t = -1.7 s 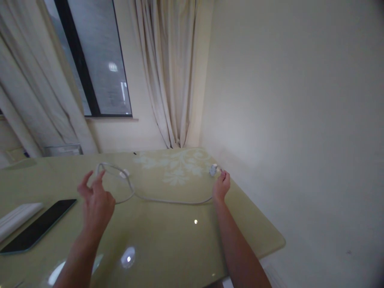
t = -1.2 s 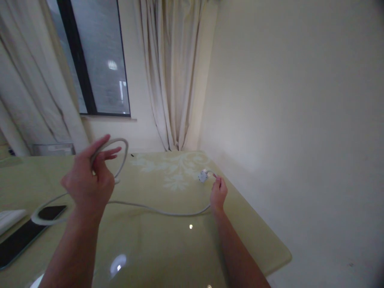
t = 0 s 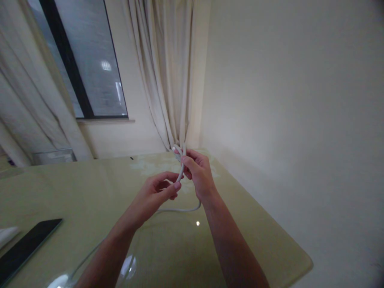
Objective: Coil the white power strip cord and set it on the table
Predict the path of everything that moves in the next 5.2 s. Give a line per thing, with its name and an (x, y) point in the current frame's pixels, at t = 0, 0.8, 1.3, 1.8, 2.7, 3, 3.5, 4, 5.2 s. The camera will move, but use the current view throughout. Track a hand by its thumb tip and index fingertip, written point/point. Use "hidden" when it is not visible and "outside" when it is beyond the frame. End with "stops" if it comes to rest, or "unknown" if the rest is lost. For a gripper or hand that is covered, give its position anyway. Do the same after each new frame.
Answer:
small white power strip with grey-white cord and plug: (179, 155) (169, 169) (143, 222) (138, 220) (70, 216) (108, 204) (155, 211) (141, 213) (169, 240)
left hand: (181, 182)/(181, 180) (166, 180)/(165, 153) (157, 173)/(152, 149) (138, 168)/(144, 155) unknown
right hand: (181, 155)/(174, 153) (168, 163)/(169, 170) (161, 172)/(160, 166) (155, 178)/(161, 156) (225, 147)/(218, 140) (235, 140)/(226, 132) (218, 148)/(210, 141) (239, 142)/(232, 135) (161, 194)/(158, 191)

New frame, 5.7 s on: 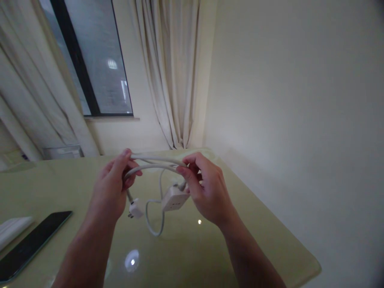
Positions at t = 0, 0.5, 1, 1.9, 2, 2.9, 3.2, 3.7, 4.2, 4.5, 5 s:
small white power strip with grey-white cord and plug: (175, 198) (167, 187) (165, 168) (129, 149) (129, 148) (117, 155) (136, 158) (188, 136) (242, 131) (237, 134) (250, 124)
left hand: (131, 150)/(132, 163) (136, 150)/(133, 151) (137, 151)/(147, 167) (130, 159)/(130, 167) (131, 155)/(130, 167) unknown
right hand: (179, 168)/(180, 169) (186, 164)/(187, 162) (187, 155)/(186, 154) (171, 167)/(175, 150) (167, 169)/(173, 151) (167, 172)/(168, 159) (164, 174)/(163, 161) (200, 144)/(194, 152) (240, 139)/(231, 146) (235, 143)/(226, 150) (241, 141)/(234, 143)

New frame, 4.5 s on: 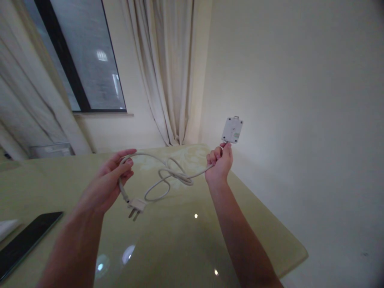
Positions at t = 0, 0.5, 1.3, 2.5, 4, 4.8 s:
small white power strip with grey-white cord and plug: (232, 130) (245, 120) (248, 130) (161, 146) (229, 141) (143, 190)
left hand: (137, 162)/(135, 152) (107, 151)/(101, 175) (144, 162)/(144, 163) (141, 159)/(141, 158) (94, 156)/(101, 159) (84, 150)/(97, 159)
right hand: (230, 139)/(221, 147) (236, 137)/(229, 139) (236, 147)/(226, 153) (161, 168)/(168, 164) (225, 138)/(223, 151) (153, 196)/(167, 198)

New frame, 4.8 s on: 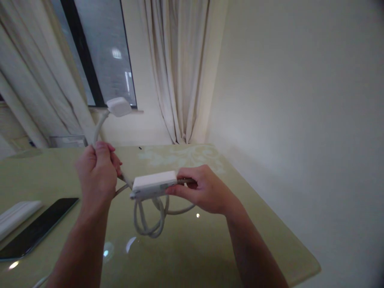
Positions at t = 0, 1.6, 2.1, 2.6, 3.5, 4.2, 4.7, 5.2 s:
small white power strip with grey-white cord and plug: (154, 184) (116, 190) (115, 206) (124, 230) (196, 147) (127, 198) (136, 188) (134, 190)
left hand: (102, 142)/(113, 152) (99, 143)/(117, 153) (115, 147)/(118, 153) (132, 154)/(133, 157) (124, 164)/(128, 167) (161, 201)/(159, 188) (128, 196)/(139, 179) (162, 208)/(176, 197)
right hand: (164, 191)/(177, 194) (154, 181)/(133, 209) (135, 198)/(151, 182) (130, 245)/(134, 216) (191, 148)/(193, 147) (150, 202)/(151, 191) (159, 202)/(159, 195) unknown

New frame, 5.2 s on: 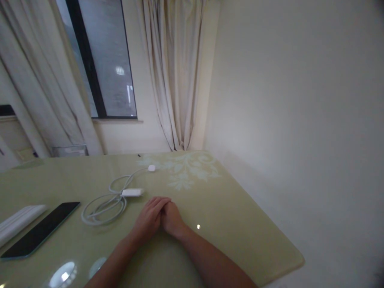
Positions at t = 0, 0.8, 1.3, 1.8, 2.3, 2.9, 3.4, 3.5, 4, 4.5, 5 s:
small white power strip with grey-white cord and plug: (132, 193) (132, 193) (132, 193) (141, 189) (165, 180) (170, 181) (187, 183) (183, 181) (181, 180) (200, 168) (198, 173)
left hand: (158, 210)/(172, 199) (156, 209)/(168, 202) (130, 196)/(129, 184) (123, 196)/(115, 203) (157, 199)/(155, 194) (159, 205)/(163, 195) (145, 199)/(152, 189) (143, 197)/(148, 187) (147, 200)/(150, 194) (150, 202)/(156, 193) (149, 199)/(152, 192)

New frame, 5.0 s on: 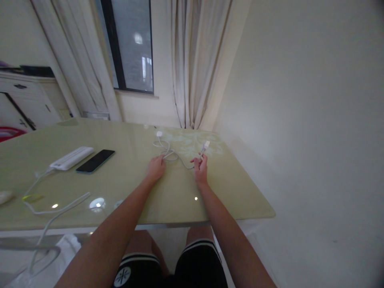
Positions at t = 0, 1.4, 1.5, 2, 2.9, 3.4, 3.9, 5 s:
small white power strip with grey-white cord and plug: (205, 146) (201, 147) (197, 149) (196, 152) (197, 159) (197, 161) (187, 157) (194, 157)
left hand: (163, 160)/(165, 156) (165, 156)/(165, 157) (164, 154)/(164, 156) (166, 152)/(169, 155) (178, 164)/(181, 162) (177, 168)/(179, 166) (170, 159)/(169, 159) (163, 155)/(162, 153)
right hand: (194, 158)/(197, 153) (182, 156)/(179, 159) (179, 158)/(178, 160) (177, 164)/(176, 165) (175, 167)/(174, 166) (177, 170)/(174, 168) (192, 154)/(189, 160) (196, 156)/(203, 148)

